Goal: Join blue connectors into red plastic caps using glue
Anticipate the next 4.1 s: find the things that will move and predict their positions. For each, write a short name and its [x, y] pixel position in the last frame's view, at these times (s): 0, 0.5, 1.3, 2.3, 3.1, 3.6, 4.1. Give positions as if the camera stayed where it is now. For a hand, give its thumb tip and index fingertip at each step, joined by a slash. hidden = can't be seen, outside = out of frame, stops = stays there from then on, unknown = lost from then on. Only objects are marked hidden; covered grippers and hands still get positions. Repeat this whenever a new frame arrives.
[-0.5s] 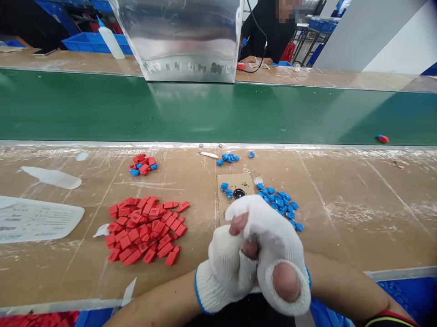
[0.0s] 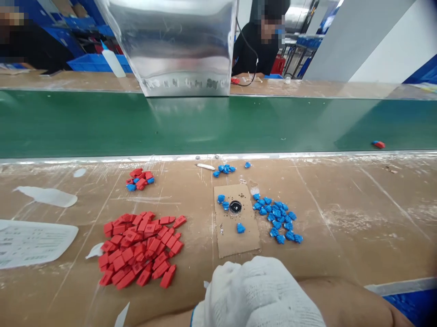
right hand: [208, 325]/[216, 312] [224, 253]/[214, 265] unknown

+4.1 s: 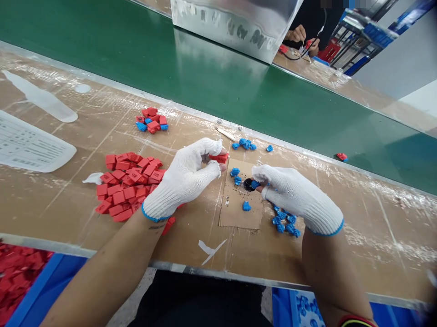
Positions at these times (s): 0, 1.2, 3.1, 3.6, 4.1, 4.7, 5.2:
red plastic cap: [219, 158] [243, 182] hidden hidden hidden [238, 189] [248, 188]
blue connector: [255, 183] [273, 182] hidden hidden hidden [250, 184] [250, 181]
left hand: [221, 164]/[224, 156] [249, 190]/[242, 176] unknown
right hand: [269, 188]/[260, 186] [269, 187]/[300, 179] [306, 223]/[248, 246] [302, 283]/[240, 252] [328, 280]/[255, 248] unknown

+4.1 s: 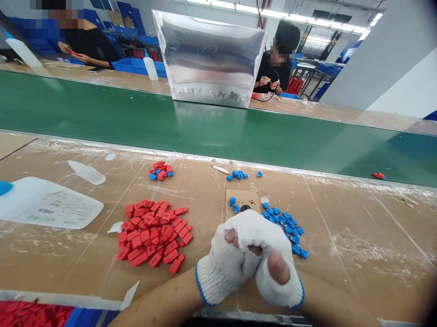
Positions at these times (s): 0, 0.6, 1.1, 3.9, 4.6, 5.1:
red plastic cap: hidden [229, 215] [239, 213] [300, 175] stops
blue connector: hidden [236, 209] [239, 207] hidden [292, 175] [292, 175]
left hand: [267, 240]/[253, 246] [223, 191]/[234, 224] [242, 213]/[247, 208] unknown
right hand: [268, 260]/[238, 257] [404, 228]/[302, 210] [240, 215]/[238, 217] [292, 220]/[285, 218] [269, 196]/[264, 192] [264, 200]/[264, 201]

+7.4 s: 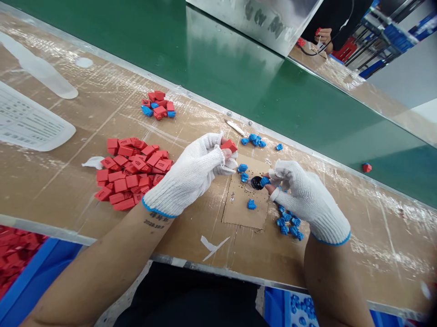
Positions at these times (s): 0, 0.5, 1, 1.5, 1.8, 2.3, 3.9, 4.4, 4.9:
red plastic cap: [229, 146] [233, 148] hidden hidden [293, 198] hidden hidden hidden hidden
blue connector: [265, 182] [281, 179] [316, 192] [326, 202] [324, 205] hidden hidden hidden hidden
left hand: [236, 151]/[228, 146] [240, 146]/[236, 153] [273, 203]/[267, 196] [274, 191]/[269, 196] [272, 187]/[269, 195] [270, 187]/[269, 192] unknown
right hand: [270, 186]/[272, 178] [282, 184]/[294, 176] [306, 199]/[347, 189] [302, 208]/[340, 196] [294, 207]/[331, 196] [277, 203]/[311, 200] unknown

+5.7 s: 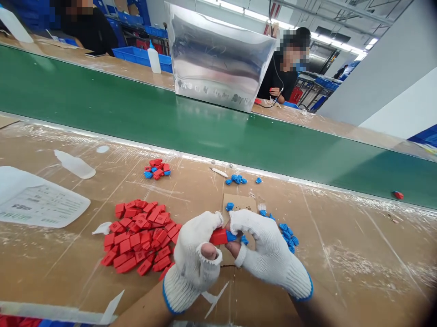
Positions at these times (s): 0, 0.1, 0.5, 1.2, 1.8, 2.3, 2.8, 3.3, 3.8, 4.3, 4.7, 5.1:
red plastic cap: [219, 237] [237, 224] [291, 170] [333, 186] stops
blue connector: [231, 235] [250, 225] [298, 170] [317, 179] [338, 189] stops
red plastic cap: hidden hidden hidden hidden hidden hidden hidden [218, 251] [231, 188] [233, 216] [232, 214] [211, 187]
blue connector: hidden hidden hidden hidden hidden hidden hidden [287, 197] [274, 205] [258, 209] [246, 212] [249, 212]
left hand: [214, 246]/[225, 236] [211, 244]/[220, 229] [201, 228]/[206, 217] [155, 246]/[165, 229] [161, 255]/[156, 224] [192, 227]/[186, 202] [197, 241]/[202, 247] [210, 242]/[209, 254] [230, 193]/[236, 189] [252, 216]/[244, 228] [243, 215]/[244, 214] [211, 182]/[211, 177]
right hand: [233, 244]/[236, 246] [250, 223]/[253, 222] [291, 166]/[294, 163] [291, 232]/[288, 234] [290, 223]/[283, 224] [292, 220]/[287, 218] [290, 215]/[289, 214] [285, 199]/[289, 205] [272, 206]/[275, 209] [251, 221]/[247, 229] [244, 217]/[257, 227] [264, 217]/[261, 221]

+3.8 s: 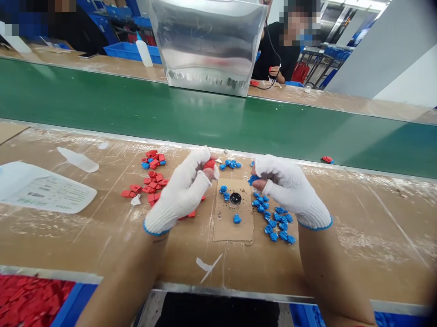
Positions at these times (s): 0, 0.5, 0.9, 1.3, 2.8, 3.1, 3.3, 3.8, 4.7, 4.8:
red plastic cap: [210, 165] [215, 192] [214, 190] [196, 168] [169, 243] [156, 241] stops
blue connector: [254, 179] [237, 183] [224, 187] [237, 190] [254, 183] [258, 181] [262, 180] [270, 177] [283, 178] [283, 178]
white glue bottle with blue nozzle: [42, 189] [42, 189] [42, 189] [42, 189] [42, 189] [42, 189] [42, 189] [100, 184] [201, 167] [201, 166]
left hand: [210, 171]/[216, 167] [233, 190]/[228, 202] [225, 190]/[227, 190] [195, 163]/[196, 159] [164, 243]/[165, 248] [118, 240]/[107, 241] [56, 207]/outside [119, 191]/[97, 175] [213, 173]/[212, 181] [212, 172]/[213, 180]
right hand: [252, 181]/[255, 182] [234, 196]/[225, 201] [223, 191]/[234, 198] [252, 194]/[247, 197] [258, 185]/[260, 186] unknown

